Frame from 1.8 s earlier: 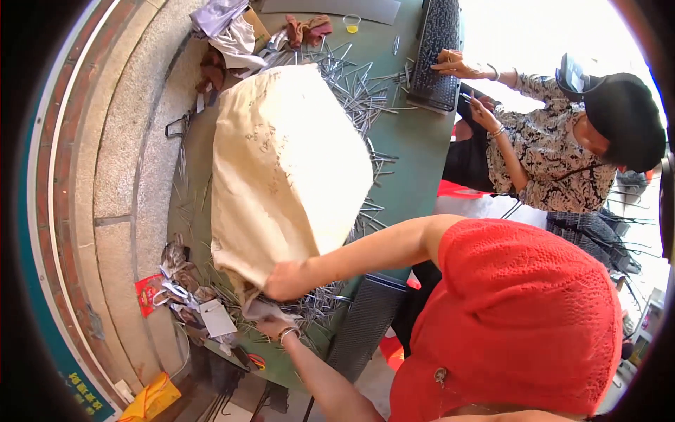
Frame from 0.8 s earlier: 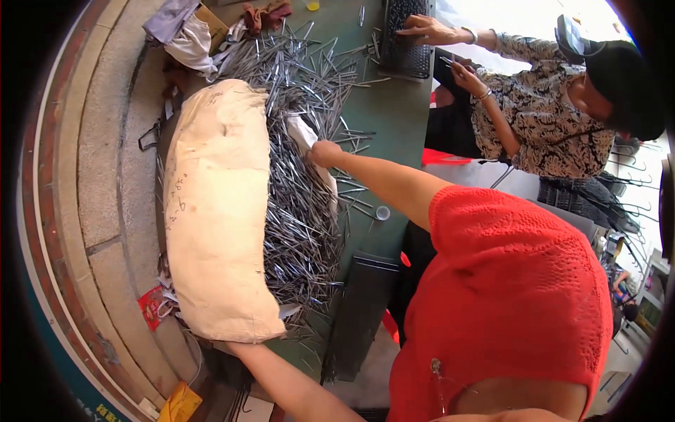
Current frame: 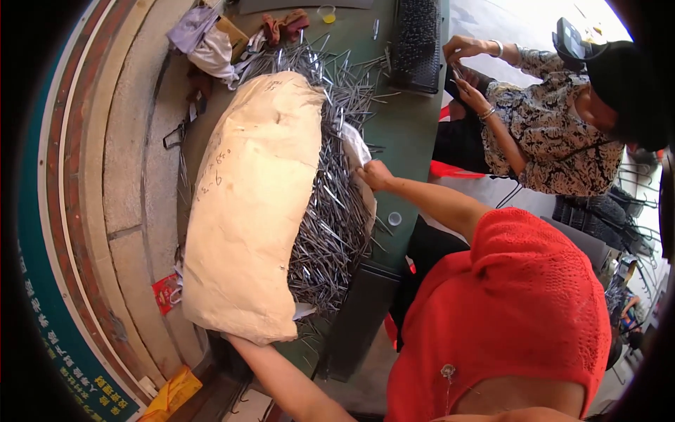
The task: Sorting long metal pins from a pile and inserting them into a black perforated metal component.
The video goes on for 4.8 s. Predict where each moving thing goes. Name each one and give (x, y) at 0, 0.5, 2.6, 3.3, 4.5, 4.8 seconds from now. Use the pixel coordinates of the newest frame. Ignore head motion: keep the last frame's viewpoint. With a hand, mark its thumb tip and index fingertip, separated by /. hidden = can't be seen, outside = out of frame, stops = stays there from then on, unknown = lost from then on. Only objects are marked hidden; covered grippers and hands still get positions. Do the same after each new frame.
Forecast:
tan paper sack with white lining: (251, 206) (231, 229) (203, 187) (192, 231) (187, 263) (187, 263)
left hand: (168, 269)/(167, 267) (193, 325)/(194, 323) (321, 277)/(307, 280) (319, 250)/(314, 259) (327, 386)/(321, 385) (302, 381)/(297, 379)
right hand: (356, 169)/(367, 179) (352, 150)/(369, 155) (330, 211)/(355, 179) (322, 175)/(337, 145) (298, 265)/(290, 251) (269, 241)/(257, 232)

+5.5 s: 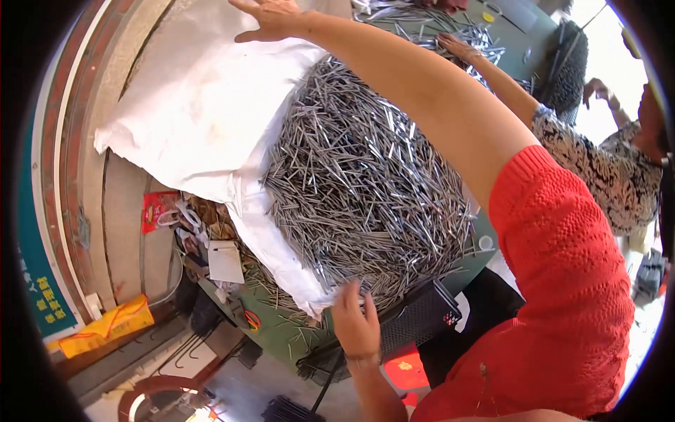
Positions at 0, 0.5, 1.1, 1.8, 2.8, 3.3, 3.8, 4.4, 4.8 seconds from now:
tan paper sack with white lining: (211, 111) (202, 122) (235, 146) (233, 148) (235, 138) stops
bundle of long metal pins: hidden hidden hidden hidden hidden hidden hidden (287, 218) (269, 254)
left hand: (369, 300)/(358, 286) (242, 208)/(210, 167) (249, 211)/(236, 198) (265, 207)/(262, 212) (282, 215)/(278, 219) (295, 194)/(283, 207) (300, 219)/(286, 227) (296, 230)/(285, 231) (274, 249)/(268, 246)
right hand: (233, 44)/(226, 2) (235, 64)/(223, 20) (278, 82)/(291, 66) (273, 140)/(269, 132) (425, 218)/(421, 213) (432, 224)/(427, 218) (430, 240)/(428, 233) (447, 286)/(447, 277) (460, 280)/(459, 272)

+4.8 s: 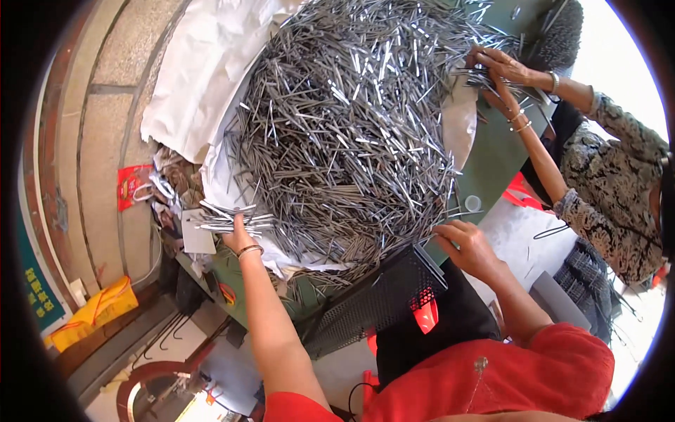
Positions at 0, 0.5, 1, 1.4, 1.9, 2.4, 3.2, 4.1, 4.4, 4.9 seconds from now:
bundle of long metal pins: (232, 219) (239, 223) (228, 215) (201, 177) (197, 188) (305, 288) (223, 356) (237, 299) (225, 340) (294, 371)
left hand: (237, 213)/(232, 211) (247, 213)/(238, 215) (233, 199)/(235, 205) (193, 164)/(196, 167) (197, 165)/(202, 161) (298, 292)/(298, 279) (218, 354)/(215, 349) (245, 294)/(241, 293) (224, 336)/(222, 331) (291, 368)/(288, 361)
right hand: (440, 242)/(438, 233) (440, 248)/(438, 241) (445, 235)/(441, 226) (438, 239)/(433, 230) (428, 301)/(424, 297) (425, 327)/(421, 321) (380, 357)/(377, 351) (351, 346)/(349, 342) (344, 359)/(342, 354) (312, 377)/(304, 358)

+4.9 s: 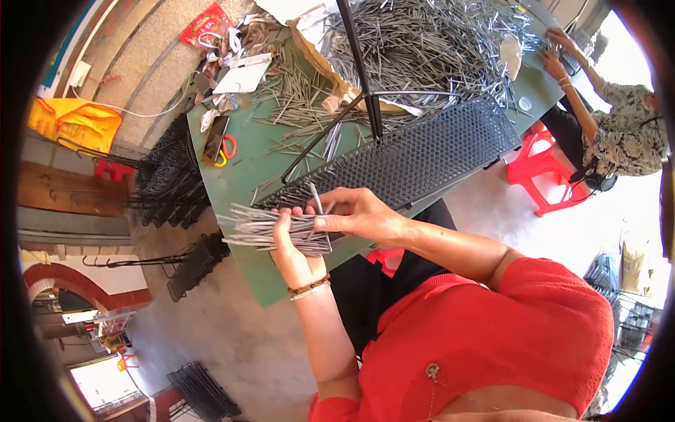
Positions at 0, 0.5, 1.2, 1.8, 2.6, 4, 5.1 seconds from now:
bundle of long metal pins: (280, 230) (317, 240) (335, 252) (339, 251) (350, 251) (370, 243) (375, 243)
single long metal pin: (319, 206) (360, 188) hidden hidden hidden hidden hidden
left hand: (284, 212)/(280, 208) (327, 228)/(325, 225) (346, 255)/(346, 242) (353, 261)/(352, 250) (364, 264)/(366, 250) (382, 255)/(386, 241) (390, 263)/(390, 243)
right hand: (319, 228)/(314, 205) (363, 178)/(358, 174) (316, 174)/(310, 161) (368, 236)/(341, 228) (326, 175)/(317, 162) (347, 143)/(345, 125) (356, 197)/(360, 198)

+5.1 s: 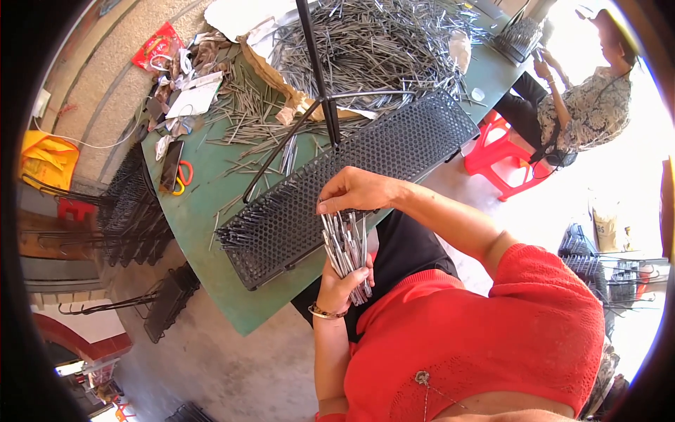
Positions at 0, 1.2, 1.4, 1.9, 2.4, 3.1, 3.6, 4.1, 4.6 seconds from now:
few long metal pins: hidden hidden (331, 219) (333, 216) (338, 179) (321, 156) (319, 160) hidden hidden
left hand: (366, 271)/(362, 250) (365, 273)/(363, 248) (369, 274)/(367, 253) (369, 274)/(367, 258) (366, 264)/(365, 246) (362, 251)/(355, 236) stops
right hand: (320, 208)/(324, 209) (320, 195)/(319, 188) (327, 216)/(335, 218) (330, 210)/(334, 217) (330, 153)/(329, 154) (320, 149)/(317, 139) (321, 158)/(314, 140) (323, 156)/(315, 141) (327, 187)/(327, 176)

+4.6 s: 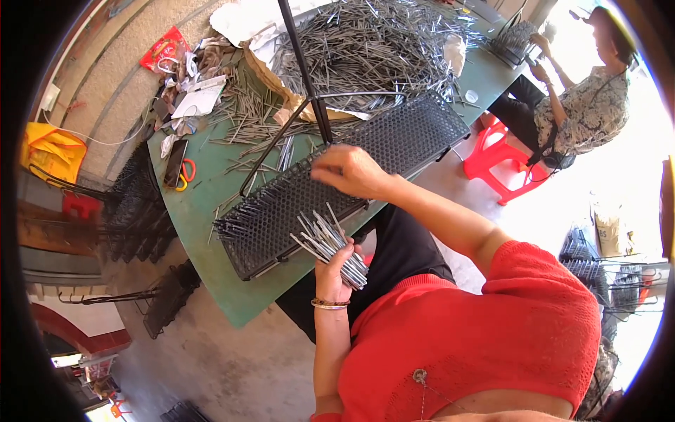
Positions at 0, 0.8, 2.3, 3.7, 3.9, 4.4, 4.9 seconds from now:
bundle of long metal pins: (331, 248) (330, 250) (332, 250) (320, 256) (318, 258) (316, 260) (312, 262)
few long metal pins: hidden (304, 168) (284, 171) (271, 185) (272, 186) (276, 187) hidden
left hand: (351, 246)/(344, 233) (344, 246)/(338, 232) (350, 252)/(344, 243) (335, 258)/(335, 242) (332, 256)/(331, 243) (330, 256)/(328, 245) (327, 259)/(324, 247)
right hand: (320, 181)/(320, 171) (297, 153)/(302, 153) (290, 173)/(284, 163) (273, 179)/(272, 172) (274, 181)/(273, 174) (281, 186)/(279, 177) (286, 196)/(270, 189)

